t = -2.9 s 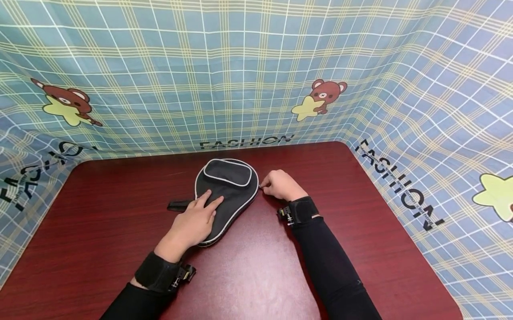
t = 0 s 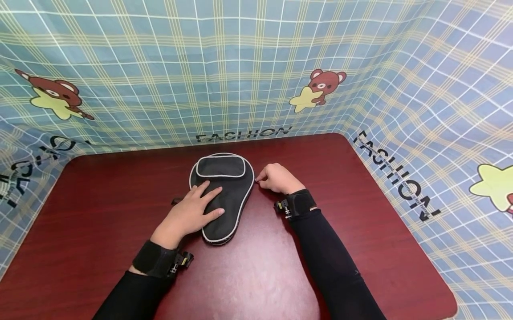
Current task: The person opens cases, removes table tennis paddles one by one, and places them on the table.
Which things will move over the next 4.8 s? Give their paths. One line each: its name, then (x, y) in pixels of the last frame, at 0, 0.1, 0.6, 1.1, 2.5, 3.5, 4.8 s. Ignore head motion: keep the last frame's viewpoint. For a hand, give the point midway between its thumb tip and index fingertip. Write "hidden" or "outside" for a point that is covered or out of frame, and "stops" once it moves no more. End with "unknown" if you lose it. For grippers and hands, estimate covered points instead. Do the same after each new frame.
left hand: (221, 199) (221, 199) (223, 199) (223, 199) (222, 203) (214, 191) (208, 184)

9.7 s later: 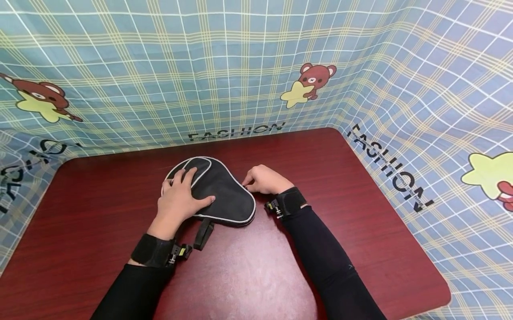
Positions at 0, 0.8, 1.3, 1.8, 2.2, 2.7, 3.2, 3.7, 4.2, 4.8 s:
left hand: (203, 182) (198, 184) (197, 185) (196, 185) (195, 187) (195, 187) (201, 185) (206, 192) stops

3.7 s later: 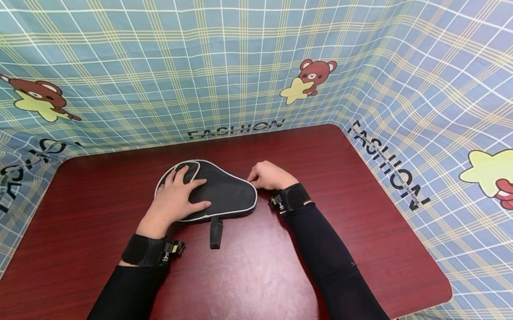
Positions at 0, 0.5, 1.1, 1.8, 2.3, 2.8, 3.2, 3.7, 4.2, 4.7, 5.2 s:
right hand: (247, 186) (246, 186) (251, 187) (254, 190) (257, 188) (261, 189) (266, 190) (268, 191) (269, 192) stops

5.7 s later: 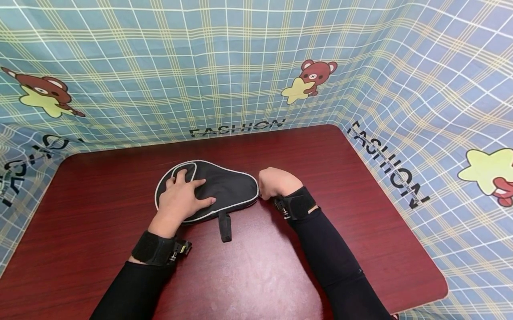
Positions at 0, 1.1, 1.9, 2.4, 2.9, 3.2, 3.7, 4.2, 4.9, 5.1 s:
right hand: (268, 192) (266, 197) (266, 201) (265, 202) (263, 203) (263, 204) (260, 206) (257, 208) stops

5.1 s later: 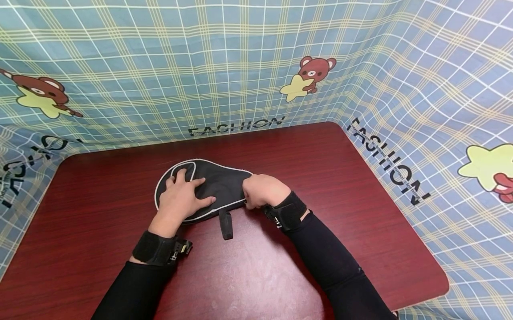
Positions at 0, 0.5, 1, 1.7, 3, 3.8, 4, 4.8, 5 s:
right hand: (254, 207) (251, 201) (254, 191) (254, 187) (252, 184) (246, 183) (243, 179) stops

